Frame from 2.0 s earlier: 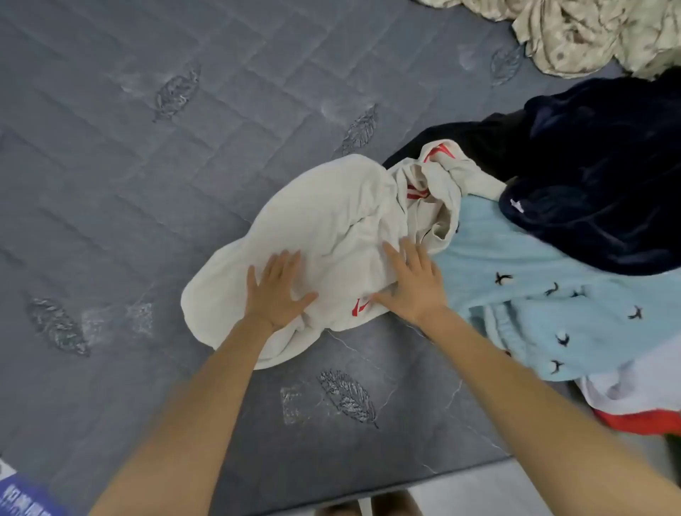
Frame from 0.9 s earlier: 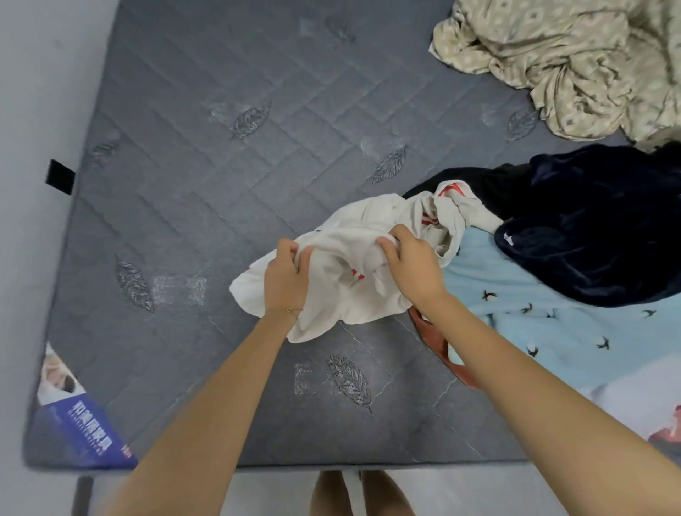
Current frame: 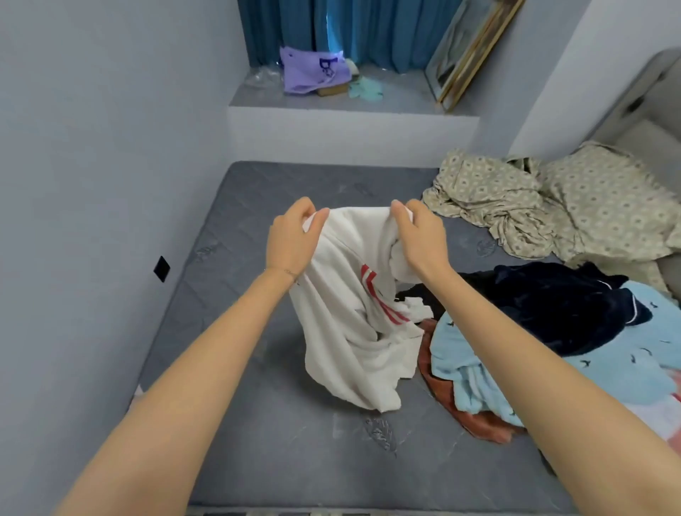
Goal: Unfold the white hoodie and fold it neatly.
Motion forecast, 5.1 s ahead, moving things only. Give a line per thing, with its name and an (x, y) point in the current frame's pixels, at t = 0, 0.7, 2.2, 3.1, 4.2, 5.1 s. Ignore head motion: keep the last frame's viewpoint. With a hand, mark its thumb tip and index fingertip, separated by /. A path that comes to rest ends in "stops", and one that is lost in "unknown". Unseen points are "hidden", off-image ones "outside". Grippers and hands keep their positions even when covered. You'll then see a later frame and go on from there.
white hoodie with red stripes: (353, 303) (232, 331) (267, 361) (225, 411) outside (256, 405)
left hand: (323, 209)/(309, 227) (252, 135)/(224, 158) (272, 276)/(264, 288) (201, 273)/(202, 281) (0, 192)/(28, 182) (181, 262)/(179, 278)
right hand: (397, 201)/(413, 226) (368, 81)/(376, 122) (293, 317)/(307, 291) (305, 267)/(303, 275) (257, 477)/(255, 463) (327, 266)/(324, 284)

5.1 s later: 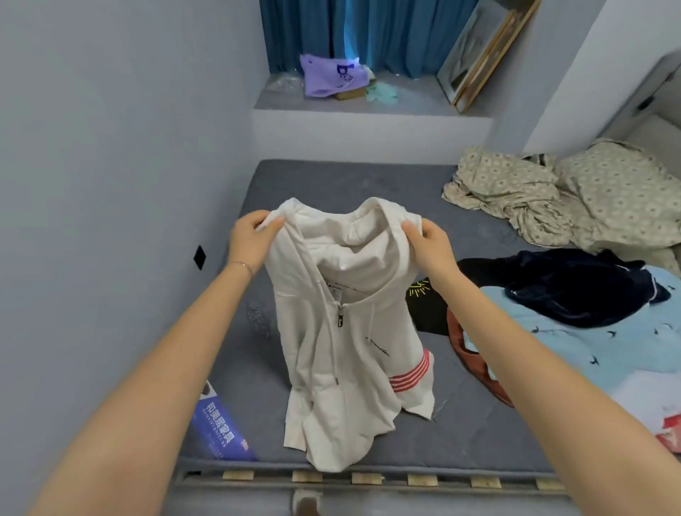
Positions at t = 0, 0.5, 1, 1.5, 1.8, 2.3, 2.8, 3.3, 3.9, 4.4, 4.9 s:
white hoodie with red stripes: (346, 340) (326, 314) (335, 330) (335, 330) (335, 330) (340, 323) (351, 315) (349, 322) (353, 320) (366, 315) (362, 318)
left hand: (282, 220)/(277, 236) (291, 226)/(292, 228) (305, 262)/(305, 253) (350, 315)/(350, 303) (367, 314)/(374, 311) (382, 310)/(383, 313) (405, 292)/(405, 294) (431, 322)/(431, 320) (432, 311)/(429, 313) (463, 312)/(466, 314) (462, 312)/(461, 315)
right hand: (405, 223)/(402, 239) (359, 227)/(363, 232) (353, 262)/(366, 258) (374, 320)/(384, 311) (381, 333)/(386, 331) (395, 323)/(398, 328) (423, 307)/(424, 308) (431, 326)/(431, 331) (446, 324)/(454, 331) (468, 320)/(480, 327) (471, 324)/(486, 332)

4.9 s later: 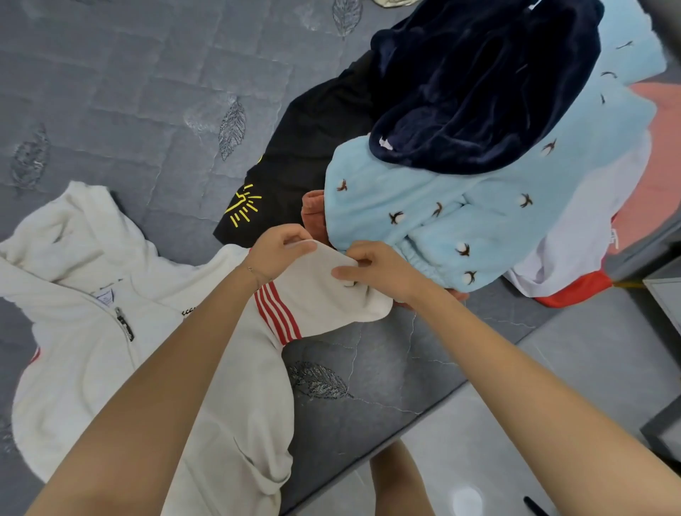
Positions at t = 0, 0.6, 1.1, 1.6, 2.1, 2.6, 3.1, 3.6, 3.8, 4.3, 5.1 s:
white hoodie with red stripes: (144, 367) (148, 360) (151, 357) (150, 362) (157, 384) (157, 384) (157, 384) (187, 369) (179, 372) (167, 372) (142, 396)
left hand: (313, 240)/(314, 245) (351, 228)/(356, 229) (379, 202)/(379, 209) (370, 204)/(364, 191) (255, 268)/(238, 232) (71, 391)/(42, 359) (16, 443)/outside (22, 441)/(42, 430) (33, 430)/(36, 429) (5, 433)/outside outside
right hand: (332, 273)/(361, 277) (396, 227)/(424, 234) (421, 218)/(465, 213) (456, 189)/(462, 186) (298, 262)/(304, 221) (124, 361)/(124, 311) (57, 399)/(42, 354) (24, 409)/(16, 374) (16, 402)/(4, 377) (11, 399)/(19, 389) outside

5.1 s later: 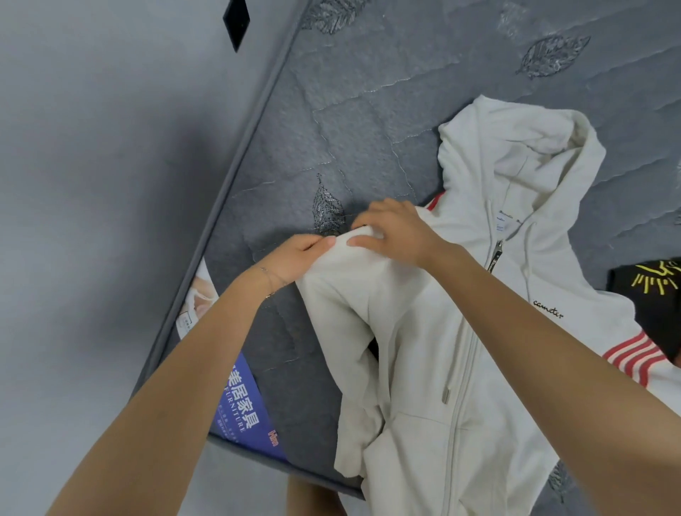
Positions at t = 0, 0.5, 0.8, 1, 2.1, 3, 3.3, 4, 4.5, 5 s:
white hoodie with red stripes: (473, 335) (469, 343) (468, 347) (468, 347) (470, 333) (461, 330) (461, 330) (461, 330) (471, 349) (469, 359)
left hand: (335, 239)/(326, 262) (285, 269)/(282, 279) (279, 282)/(278, 284) (267, 301)/(266, 301) (247, 219)/(245, 220) (409, 341)/(409, 300) (432, 401)/(434, 359) (374, 444)/(366, 416) (381, 468)/(375, 476) (363, 467)/(357, 469)
right hand: (348, 238)/(349, 225) (323, 240)/(333, 234) (286, 264)/(297, 260) (295, 246)/(303, 249) (330, 222)/(337, 218) (457, 357)/(480, 319) (479, 419)/(505, 377) (457, 474)/(498, 440) (481, 507)/(530, 480) outside

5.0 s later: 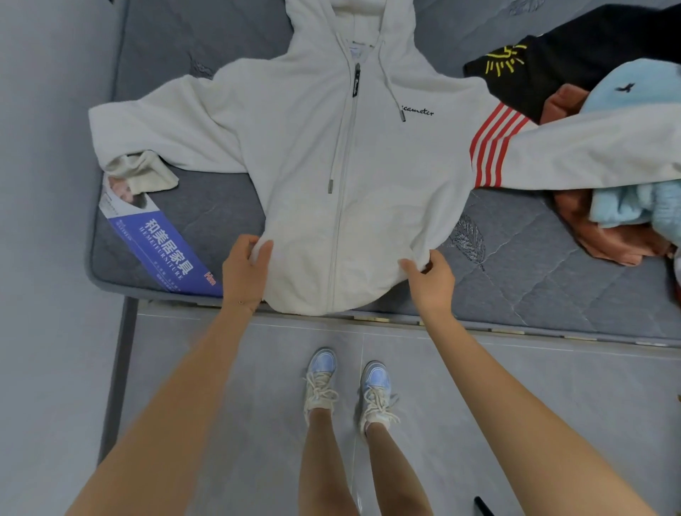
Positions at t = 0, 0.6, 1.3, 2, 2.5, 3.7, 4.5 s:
white hoodie with red stripes: (346, 149) (349, 150) (337, 148) (336, 154) (330, 157) (345, 154) (345, 155)
left hand: (267, 241)/(265, 248) (289, 274)/(276, 263) (240, 271)/(245, 279) (238, 277)/(237, 282) (226, 271)/(221, 296) (235, 174)/(235, 176) (375, 273)/(380, 247)
right hand: (407, 261)/(412, 262) (332, 267)/(350, 231) (302, 265)/(319, 237) (293, 285)/(312, 246) (305, 288)/(316, 257) (323, 250)/(343, 213) (395, 246)/(422, 225)

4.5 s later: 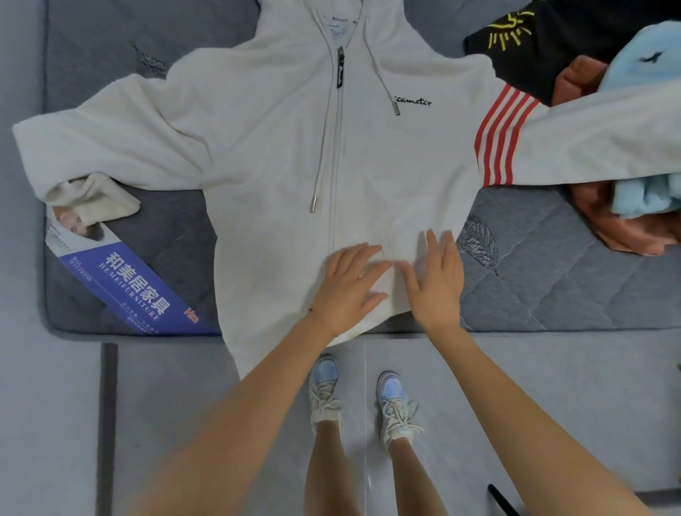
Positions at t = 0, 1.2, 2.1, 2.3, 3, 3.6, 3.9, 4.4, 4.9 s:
white hoodie with red stripes: (335, 160) (343, 159) (353, 168) (365, 172) (370, 178) (377, 189) (385, 193) (387, 192) (372, 174)
left hand: (381, 295)/(384, 264) (352, 229)/(345, 245) (368, 254)/(366, 255) (426, 304)/(422, 266) (428, 307)/(432, 303) (441, 333)/(437, 301) (476, 370)/(466, 310) (482, 379)/(497, 357) (432, 316)/(416, 276)
right hand: (401, 263)/(430, 235) (400, 270)/(406, 273) (421, 282)/(423, 279) (440, 295)/(455, 296) (419, 321)/(420, 291) (483, 330)/(483, 332) (499, 356)/(506, 363) (490, 342)/(475, 357) (483, 325)/(489, 308)

